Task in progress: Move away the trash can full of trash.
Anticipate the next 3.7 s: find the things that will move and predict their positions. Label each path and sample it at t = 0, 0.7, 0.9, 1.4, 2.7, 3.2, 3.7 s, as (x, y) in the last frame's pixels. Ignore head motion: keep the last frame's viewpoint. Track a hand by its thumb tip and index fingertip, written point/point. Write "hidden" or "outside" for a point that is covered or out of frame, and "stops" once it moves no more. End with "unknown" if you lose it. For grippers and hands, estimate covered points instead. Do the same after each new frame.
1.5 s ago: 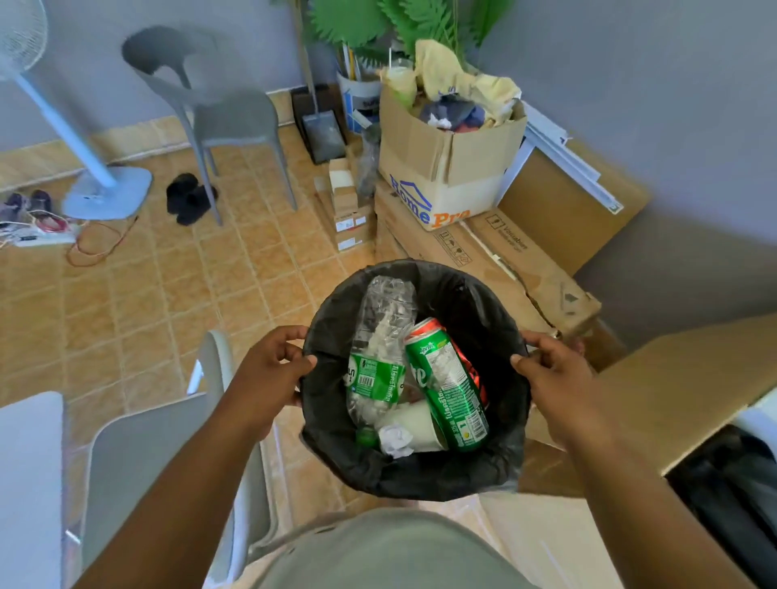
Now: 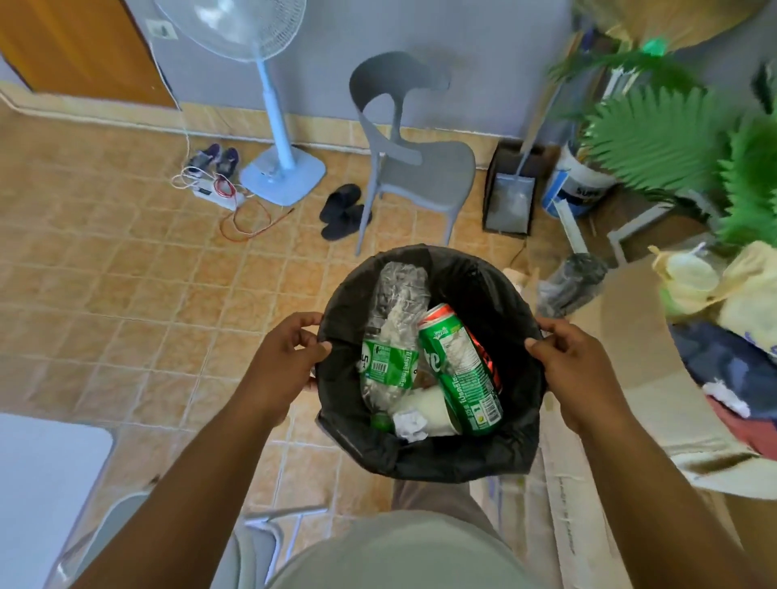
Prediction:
black-lined trash can full of trash: (430, 363) (300, 224) (247, 216) (98, 210) (70, 302) (113, 353) (119, 369)
left hand: (326, 343)/(331, 322) (214, 255)/(206, 235) (160, 249)/(152, 233) (5, 257)/outside (52, 360)/(24, 351) (101, 402)/(79, 392) (113, 415)/(97, 410)
right hand: (526, 343)/(516, 321) (355, 175)/(342, 165) (299, 166)/(286, 153) (153, 159)/(146, 153) (88, 259)/(79, 257) (131, 316)/(121, 315) (133, 332)/(123, 332)

